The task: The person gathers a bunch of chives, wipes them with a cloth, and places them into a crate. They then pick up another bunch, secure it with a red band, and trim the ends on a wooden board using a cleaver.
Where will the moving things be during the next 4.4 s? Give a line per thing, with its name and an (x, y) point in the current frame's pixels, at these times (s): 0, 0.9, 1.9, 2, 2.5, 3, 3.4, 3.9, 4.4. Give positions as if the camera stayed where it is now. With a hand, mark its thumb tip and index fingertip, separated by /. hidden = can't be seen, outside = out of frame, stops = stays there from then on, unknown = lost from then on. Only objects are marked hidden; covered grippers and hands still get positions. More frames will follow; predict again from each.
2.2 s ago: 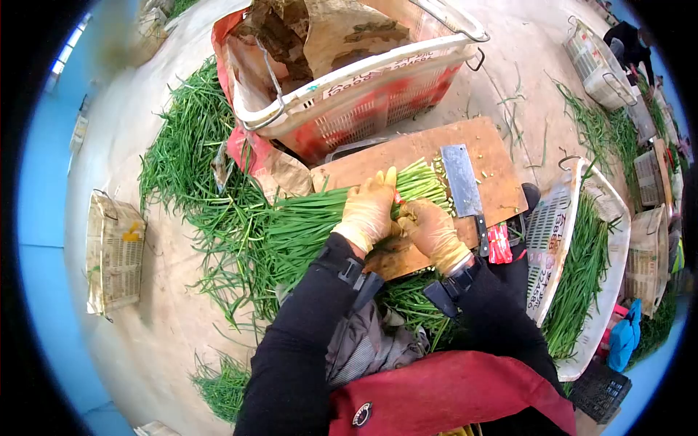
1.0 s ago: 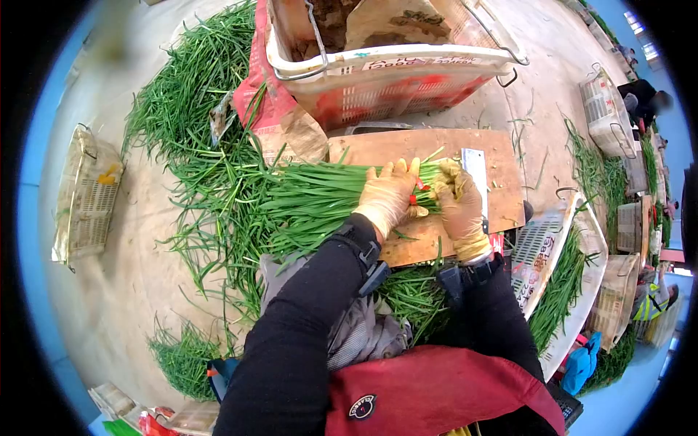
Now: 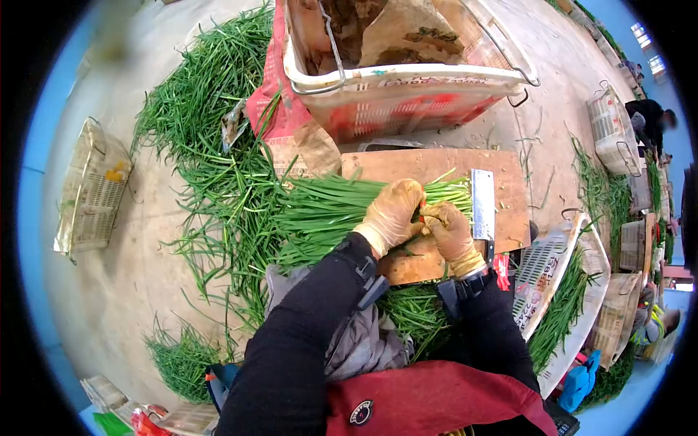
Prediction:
bunch of chives with red band: (365, 209) (351, 212) (356, 209) (358, 208) (362, 205) (369, 211) (372, 211) (367, 213) (364, 212)
left hand: (419, 221)/(424, 195) (420, 205)/(421, 202) (423, 195)/(421, 193) (424, 195)/(421, 191) (427, 202)/(428, 197) (425, 217)/(435, 208) (419, 229)/(433, 220) (424, 229)/(431, 227) (421, 213)/(421, 214)
right hand: (427, 222)/(423, 215) (431, 224)/(429, 223) (427, 223)/(426, 218) (428, 225)/(427, 219) (422, 231)/(422, 229) (424, 232)/(419, 222) (424, 247)/(422, 238) (429, 204)/(431, 204) (438, 213)/(437, 211)

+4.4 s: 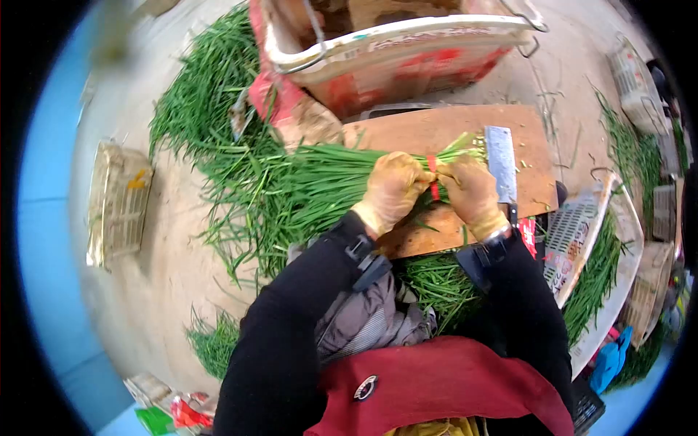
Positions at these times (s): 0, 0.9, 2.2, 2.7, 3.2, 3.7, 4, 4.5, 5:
bunch of chives with red band: (365, 182) (370, 186) (373, 190) (378, 190) (380, 179) (375, 183) (375, 184) (331, 223) (366, 219)
left hand: (427, 178)/(426, 179) (433, 200)/(444, 195) (341, 214)/(333, 206) (338, 215)/(334, 212) (358, 231)/(348, 218) (403, 221)/(424, 168) (400, 220)/(417, 166) (245, 290)/(251, 286) (200, 345)/(196, 345)
right hand: (445, 177)/(444, 174) (446, 180)/(449, 164) (431, 202)/(434, 196) (432, 203)/(435, 197) (385, 211)/(376, 192) (434, 225)/(428, 206) (465, 225)/(460, 207) (410, 271)/(398, 238) (437, 301)/(430, 288)

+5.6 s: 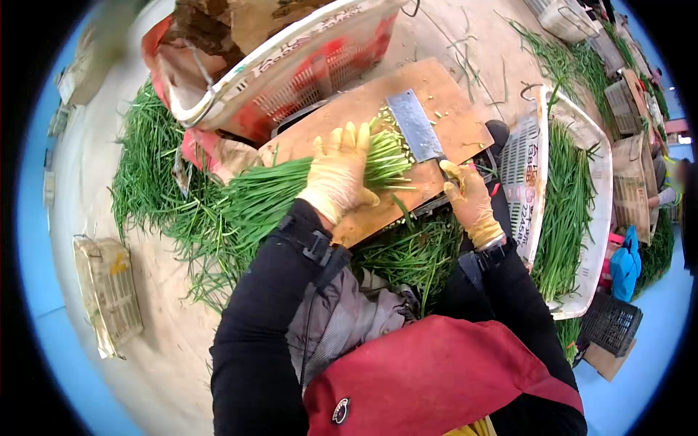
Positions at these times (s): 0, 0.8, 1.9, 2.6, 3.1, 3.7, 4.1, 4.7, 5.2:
bunch of chives with red band: (305, 185) (316, 175) (309, 182) (310, 179) (307, 177) (311, 192) (249, 198) (217, 215) (269, 367)
cleaver with black handle: (419, 133) (428, 133) (407, 148) (407, 145) (400, 154) (471, 103) (408, 195) (361, 202) (427, 171)
left hand: (370, 200)/(362, 125) (385, 172)/(363, 125) (379, 166)/(365, 146) (377, 165)/(368, 145) (382, 174)/(366, 136) (331, 207)/(317, 162) (259, 215)/(236, 179) (221, 244)/(198, 192) (258, 393)/(250, 344)
right hand: (446, 185)/(444, 165) (439, 159)/(440, 141) (425, 191)/(426, 177) (427, 174)/(427, 171) (415, 190)/(415, 183) (474, 135)/(477, 120) (458, 193)/(448, 187) (407, 199)/(393, 187) (446, 178)/(441, 151)

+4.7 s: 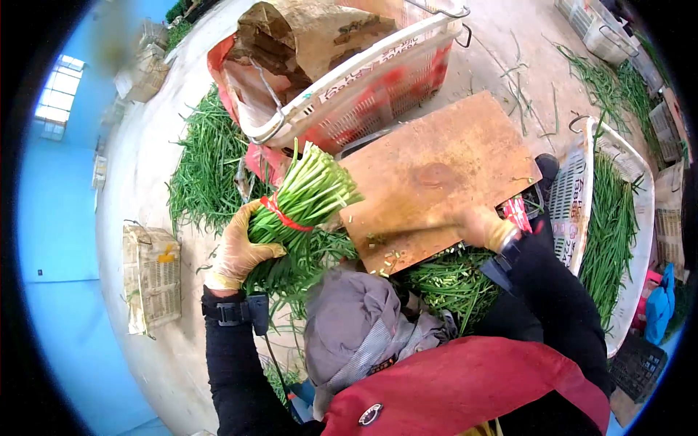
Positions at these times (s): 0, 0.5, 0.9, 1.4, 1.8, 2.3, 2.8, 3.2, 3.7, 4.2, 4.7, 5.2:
bunch of chives with red band: (281, 227) (308, 375) (331, 412) (304, 399) (314, 399) (320, 403) (326, 400) (327, 396) (313, 388) (327, 399) (323, 376) (329, 375)
cleaver with black handle: (414, 229) (475, 203) (477, 212) stops
left hand: (283, 253)/(266, 205) (293, 386)/(295, 342) (329, 420)/(320, 386) (317, 410)/(293, 380) (332, 412)/(320, 385) (335, 414)/(336, 387) (335, 413)/(346, 387) (334, 413)/(339, 389) (319, 414)/(309, 364) (308, 409)/(325, 381) (305, 379)/(315, 373) (303, 375)/(313, 376)
right hand: (457, 229)/(445, 217) (493, 212)/(490, 187) (424, 332)/(414, 308) (458, 304)/(454, 276) (424, 317)/(416, 298) (427, 344)/(414, 325) (399, 406)/(380, 383) (436, 295)/(441, 281) (450, 299)/(450, 288) outside (386, 336)/(389, 312) (377, 396)/(361, 390)

